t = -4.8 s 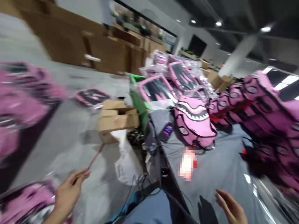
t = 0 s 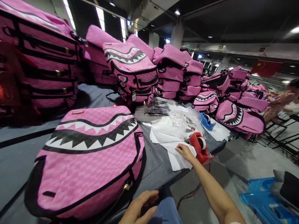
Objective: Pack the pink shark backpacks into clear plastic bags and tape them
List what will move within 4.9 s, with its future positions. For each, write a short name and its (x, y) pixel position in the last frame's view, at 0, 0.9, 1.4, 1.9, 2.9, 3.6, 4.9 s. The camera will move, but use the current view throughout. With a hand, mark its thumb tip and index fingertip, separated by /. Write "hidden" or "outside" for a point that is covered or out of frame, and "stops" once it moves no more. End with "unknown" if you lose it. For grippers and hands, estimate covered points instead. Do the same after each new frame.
pink shark backpack: (91, 159) (91, 159) (91, 159) (91, 159) (88, 159) (92, 157) (76, 156)
thin white wrapping sheet: (180, 156) outside outside outside (108, 211) (109, 214) (83, 185)
right hand: (175, 149)/(178, 151) outside/(120, 223) (101, 219)/(90, 219) outside/(112, 210) (124, 199)/(119, 194) (124, 196)/(128, 195) (103, 175)/(116, 169)

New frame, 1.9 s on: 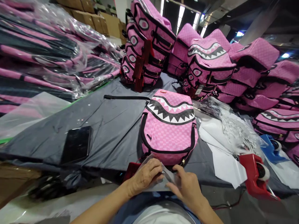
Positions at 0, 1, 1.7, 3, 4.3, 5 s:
pink shark backpack: (169, 129) (170, 128) (169, 127) (181, 125) (169, 129) (169, 128)
thin white wrapping sheet: (160, 176) (171, 170) (168, 172) (189, 147) (169, 166) (171, 168)
left hand: (162, 172)/(163, 171) (161, 173)/(167, 172) (159, 173)/(160, 172) (170, 140)/(178, 139) (157, 169)/(161, 162) (160, 166)/(160, 172)
right hand: (168, 180)/(171, 170) (179, 169)/(177, 163) (177, 167)/(179, 168) (199, 148)/(200, 149) (179, 169)/(177, 160) (177, 162)/(177, 162)

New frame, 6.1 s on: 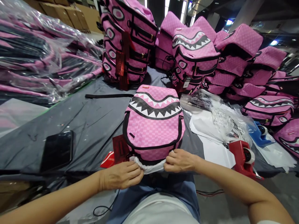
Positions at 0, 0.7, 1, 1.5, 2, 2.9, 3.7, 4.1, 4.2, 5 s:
pink shark backpack: (154, 126) (155, 124) (155, 124) (157, 122) (159, 122) (161, 119) (162, 120) stops
thin white wrapping sheet: (152, 167) (163, 163) (166, 161) (169, 160) (161, 157) (177, 151) (177, 152) (177, 152) (177, 152) (174, 154)
piece of clear tape: hidden hidden hidden hidden hidden hidden (253, 173) (226, 175) (200, 168) (173, 163)
left hand: (138, 174)/(144, 177) (164, 168)/(156, 175) (168, 167)/(159, 172) (167, 162)/(166, 163) (148, 156)/(157, 153) (180, 158)/(173, 162) unknown
right hand: (167, 164)/(167, 165) (173, 151)/(173, 154) (180, 147)/(176, 153) (168, 165)/(168, 156) (170, 155)/(170, 153) (210, 163)/(210, 156) (256, 170)/(256, 176) (229, 169)/(223, 176) (205, 166)/(199, 171) (177, 164)/(170, 167)

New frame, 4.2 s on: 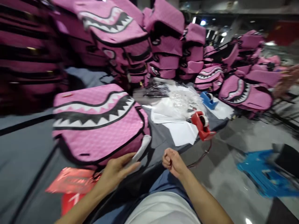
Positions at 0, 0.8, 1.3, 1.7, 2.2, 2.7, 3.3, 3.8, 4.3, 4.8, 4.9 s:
pink shark backpack: (100, 128) (99, 125) (99, 126) (99, 126) (101, 127) (100, 126) (102, 128) (109, 130) (105, 139) (101, 152) (100, 153)
thin white wrapping sheet: (141, 151) (136, 155) (139, 153) (140, 152) (142, 151) (141, 149) (143, 149) (133, 161) (133, 161) hidden hidden
piece of clear tape: (166, 152) (134, 166) (137, 162) (136, 163) (138, 160) (137, 158) hidden hidden hidden hidden hidden
left hand: (140, 164)/(140, 156) (128, 151)/(139, 157) (135, 162)/(140, 156) (136, 161)/(141, 156) (135, 161)/(140, 155) (133, 159)/(138, 151) (125, 171)/(139, 158) (84, 143)/(56, 138) unknown
right hand: (168, 148)/(167, 155) (137, 164)/(134, 170) (136, 162)/(136, 166) (135, 165)/(135, 168) (131, 160)/(132, 160) (137, 164)/(136, 163) (155, 152)/(148, 150) (148, 130)/(150, 132) unknown

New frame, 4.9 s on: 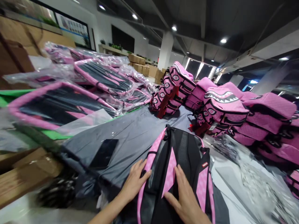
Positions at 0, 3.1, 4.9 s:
pink shark backpack: (178, 176) (176, 160) (174, 162)
left hand: (149, 170)/(147, 161) (202, 154)/(201, 155) unknown
right hand: (169, 193)/(173, 168) (201, 160)/(204, 158) (185, 145)/(187, 139)

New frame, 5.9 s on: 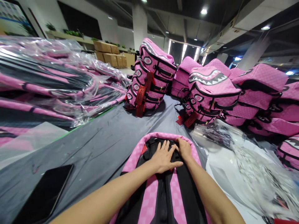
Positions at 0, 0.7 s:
right hand: (173, 144)/(175, 141) (154, 136)/(153, 138)

